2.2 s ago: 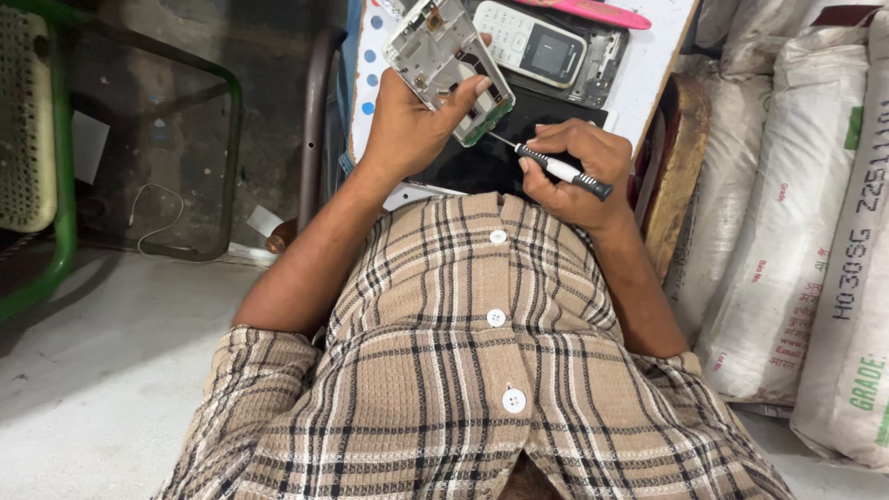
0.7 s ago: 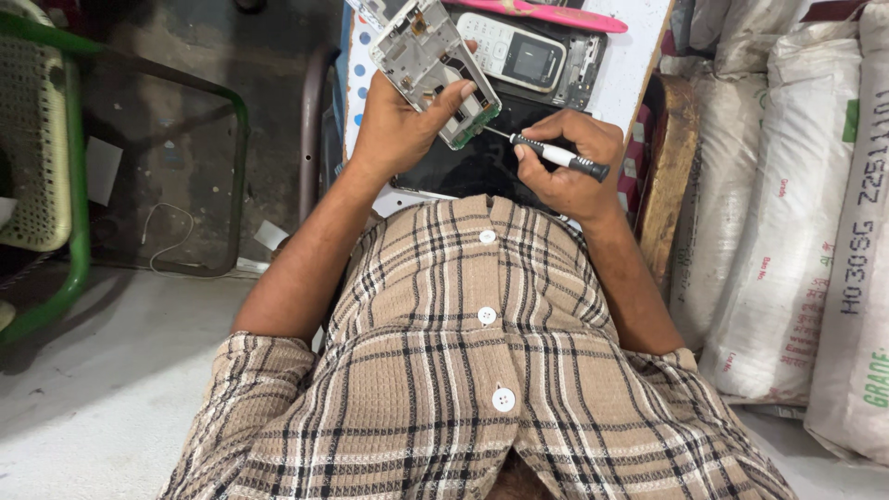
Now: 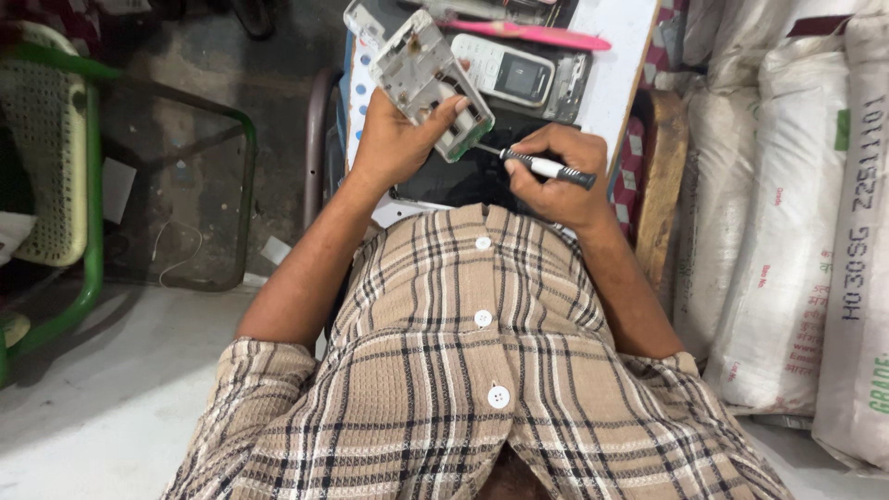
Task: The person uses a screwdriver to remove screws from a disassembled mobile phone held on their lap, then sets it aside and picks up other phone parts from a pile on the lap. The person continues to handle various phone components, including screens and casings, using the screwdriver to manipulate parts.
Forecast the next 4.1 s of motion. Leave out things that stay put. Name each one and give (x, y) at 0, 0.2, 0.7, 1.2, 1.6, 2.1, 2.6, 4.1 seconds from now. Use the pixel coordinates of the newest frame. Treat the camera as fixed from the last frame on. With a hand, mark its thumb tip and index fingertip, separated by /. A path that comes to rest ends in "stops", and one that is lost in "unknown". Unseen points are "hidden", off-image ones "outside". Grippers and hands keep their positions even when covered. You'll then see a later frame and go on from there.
left hand: (459, 109)/(456, 83) (455, 102)/(454, 67) (462, 95)/(460, 60) (459, 96)/(457, 64) (453, 95)/(449, 75) (458, 90)/(455, 76) (454, 98)/(449, 81) (458, 82)/(453, 62)
right hand: (510, 162)/(518, 152) (510, 156)/(520, 144) (510, 154)/(520, 141) (510, 152)/(520, 140) (502, 147)/(510, 135) (508, 151)/(518, 139) (509, 157)/(517, 143) (507, 143)/(518, 127)

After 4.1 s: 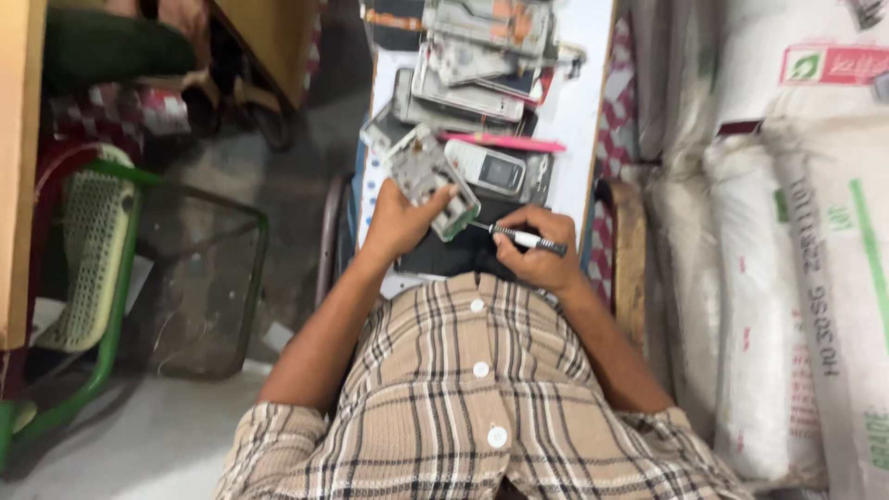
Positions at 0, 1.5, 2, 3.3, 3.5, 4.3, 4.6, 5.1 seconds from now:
silver phone chassis with green circuit board: (431, 182) (435, 171) (429, 170) (433, 180) (435, 180) (439, 165) stops
black and white screwdriver: (522, 237) (532, 229) (674, 444) (552, 332) (562, 257) (541, 230) (532, 230) (535, 221)
left hand: (453, 189)/(448, 175) (454, 178)/(453, 156) (450, 178)/(451, 156) (454, 189)/(454, 169) (454, 189)/(455, 167) (463, 177)/(461, 156) (467, 175)/(465, 150) (466, 179)/(462, 162)
right hand: (495, 233)/(502, 221) (505, 227)/(508, 217) (609, 456)/(589, 438) (510, 321)/(492, 306) (537, 245)/(526, 232) (512, 226)/(518, 213) (503, 228)/(507, 215) (505, 222)/(509, 210)

